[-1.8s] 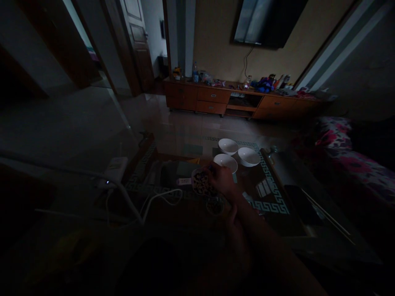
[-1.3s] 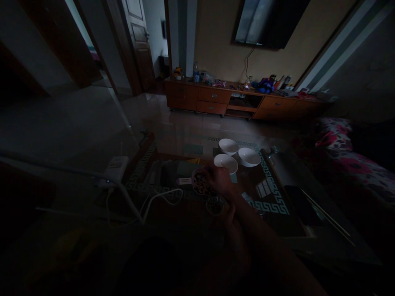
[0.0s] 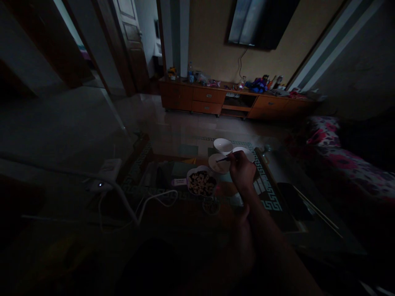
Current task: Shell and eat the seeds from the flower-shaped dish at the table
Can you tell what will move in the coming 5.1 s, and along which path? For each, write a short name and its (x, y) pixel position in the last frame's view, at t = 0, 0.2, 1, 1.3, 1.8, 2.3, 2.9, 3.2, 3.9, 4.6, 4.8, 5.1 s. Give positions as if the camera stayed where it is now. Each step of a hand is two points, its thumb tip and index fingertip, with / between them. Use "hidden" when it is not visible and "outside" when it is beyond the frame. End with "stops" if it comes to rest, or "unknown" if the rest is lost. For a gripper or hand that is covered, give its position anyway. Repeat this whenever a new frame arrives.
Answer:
metal tweezers: (225, 158) (225, 159) (201, 173) (200, 172) (226, 160) (202, 169) (201, 173) (203, 171) (201, 171) (206, 167) stops
left hand: (245, 203)/(263, 209) (249, 205)/(265, 211) (228, 202)/(238, 201) (226, 201)/(237, 201) (244, 203)/(262, 206) (228, 204)/(243, 207) (225, 203)/(240, 207) (226, 203)/(241, 207) (225, 202)/(241, 207) (234, 203)/(249, 204) (235, 204)/(250, 207) (230, 203)/(245, 205)
right hand: (230, 155)/(229, 157) (230, 157)/(230, 159) (199, 171)/(198, 172) (200, 169)/(200, 170) (231, 157)/(231, 160) (200, 169)/(200, 170) (199, 169)/(200, 170) (202, 166)/(203, 168) (200, 167)/(201, 170) (210, 160)/(208, 163) (207, 165)/(207, 167) unknown

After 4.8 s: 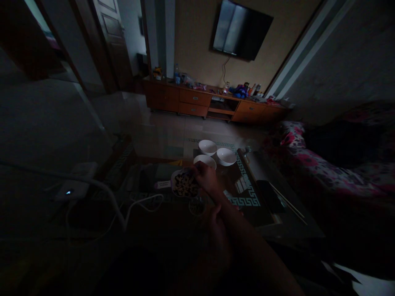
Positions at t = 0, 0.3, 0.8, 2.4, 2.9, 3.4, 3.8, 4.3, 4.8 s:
left hand: (218, 204)/(232, 205) (214, 203)/(227, 204) (211, 203)/(226, 204) (243, 267)/(238, 231) unknown

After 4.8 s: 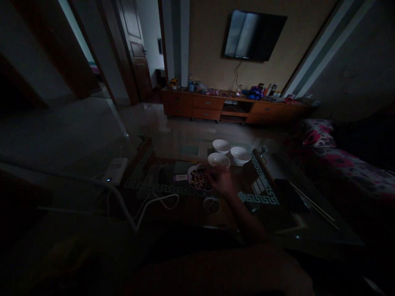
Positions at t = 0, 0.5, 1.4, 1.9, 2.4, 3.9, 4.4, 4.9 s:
metal tweezers: (207, 170) (206, 170) (207, 171) (208, 170) (219, 162) (223, 162) (223, 164) (208, 171)
left hand: outside outside outside outside outside (283, 289)/(279, 293) (281, 292)/outside (280, 284)/(282, 290)
right hand: (207, 174)/(205, 174) (207, 174)/(205, 174) (205, 172)/(204, 172) (208, 170)/(207, 173) (221, 164)/(219, 165) (227, 162)/(226, 163) (226, 163)/(225, 164) (207, 173)/(205, 173)

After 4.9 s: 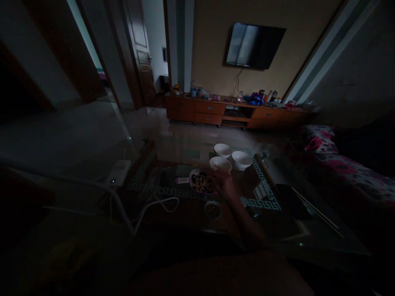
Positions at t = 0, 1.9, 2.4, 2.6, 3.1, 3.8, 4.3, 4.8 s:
metal tweezers: (209, 174) (214, 173) (229, 165) (228, 164) (212, 174) stops
right hand: (209, 176)/(206, 176) (212, 175)/(211, 175) (233, 164)/(231, 165) (231, 165)/(228, 166) (212, 175)/(210, 175) (215, 173)/(213, 173) (212, 175)/(210, 174) (211, 174)/(210, 174)

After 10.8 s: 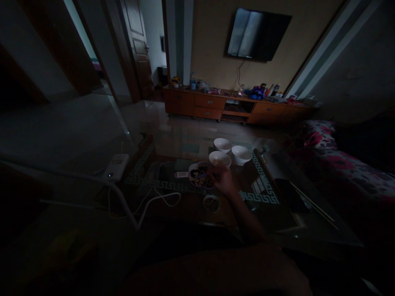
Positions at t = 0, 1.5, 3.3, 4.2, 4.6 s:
metal tweezers: (209, 170) (213, 169) (215, 169) (228, 160) (212, 170)
right hand: (208, 173)/(205, 174) (211, 171)/(209, 172) (213, 170)/(212, 171) (235, 161)/(233, 160) (210, 171)/(208, 172)

